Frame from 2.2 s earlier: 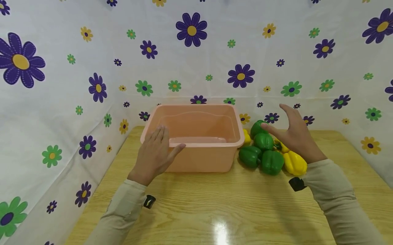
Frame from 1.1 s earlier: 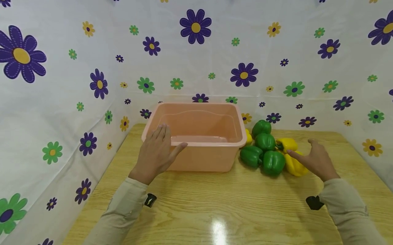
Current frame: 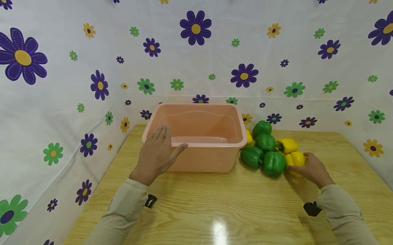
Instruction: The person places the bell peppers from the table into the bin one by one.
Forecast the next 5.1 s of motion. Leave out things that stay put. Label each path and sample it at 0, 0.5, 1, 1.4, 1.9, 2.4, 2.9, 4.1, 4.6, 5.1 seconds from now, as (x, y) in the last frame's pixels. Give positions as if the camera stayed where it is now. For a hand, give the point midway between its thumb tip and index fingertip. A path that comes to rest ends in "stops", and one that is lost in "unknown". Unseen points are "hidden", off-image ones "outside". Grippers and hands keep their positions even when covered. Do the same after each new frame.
yellow bell pepper: (296, 163) (296, 163) (298, 160) (300, 152) (292, 139) (278, 127) (264, 119) (243, 114) (238, 115) (237, 115)
right hand: (285, 158) (285, 159) (287, 157) (288, 149) (278, 136) (266, 124) (252, 116) (235, 112) (230, 112) (229, 113)

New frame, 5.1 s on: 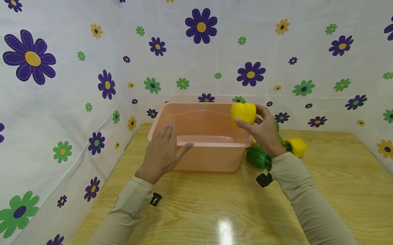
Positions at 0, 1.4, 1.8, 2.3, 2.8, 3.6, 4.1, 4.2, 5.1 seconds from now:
yellow bell pepper: (243, 114) (236, 115) (190, 138) stops
right hand: (235, 113) (228, 114) (226, 115) (226, 114) (254, 103) (285, 116) (287, 126) (287, 129) (286, 140)

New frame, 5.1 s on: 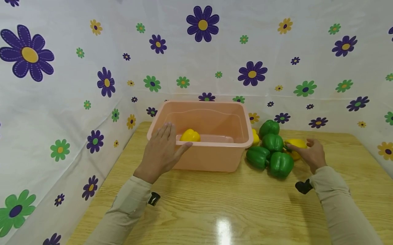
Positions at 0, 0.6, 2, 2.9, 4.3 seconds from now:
yellow bell pepper: (295, 148) (296, 147) (297, 147) (301, 133) (280, 110)
right hand: (287, 140) (286, 144) (285, 147) (290, 133) (268, 112)

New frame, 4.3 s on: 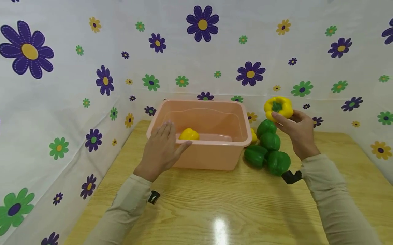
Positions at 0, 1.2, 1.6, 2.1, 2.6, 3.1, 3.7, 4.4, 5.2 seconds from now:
yellow bell pepper: (279, 109) (258, 109) (253, 110) (248, 110) (244, 111) (241, 114) (240, 114) (239, 115) hidden
right hand: (267, 112) (249, 111) (244, 112) (240, 113) (237, 113) (234, 115) stops

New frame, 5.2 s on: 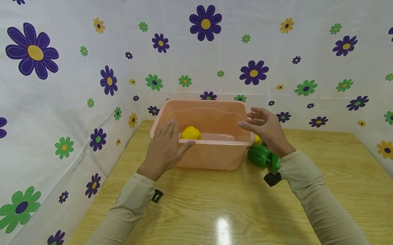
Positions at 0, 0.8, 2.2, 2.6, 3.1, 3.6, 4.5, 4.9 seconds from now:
right hand: (236, 115) (253, 111) (269, 137) (269, 144) (269, 151) (269, 155) (269, 158) (270, 159)

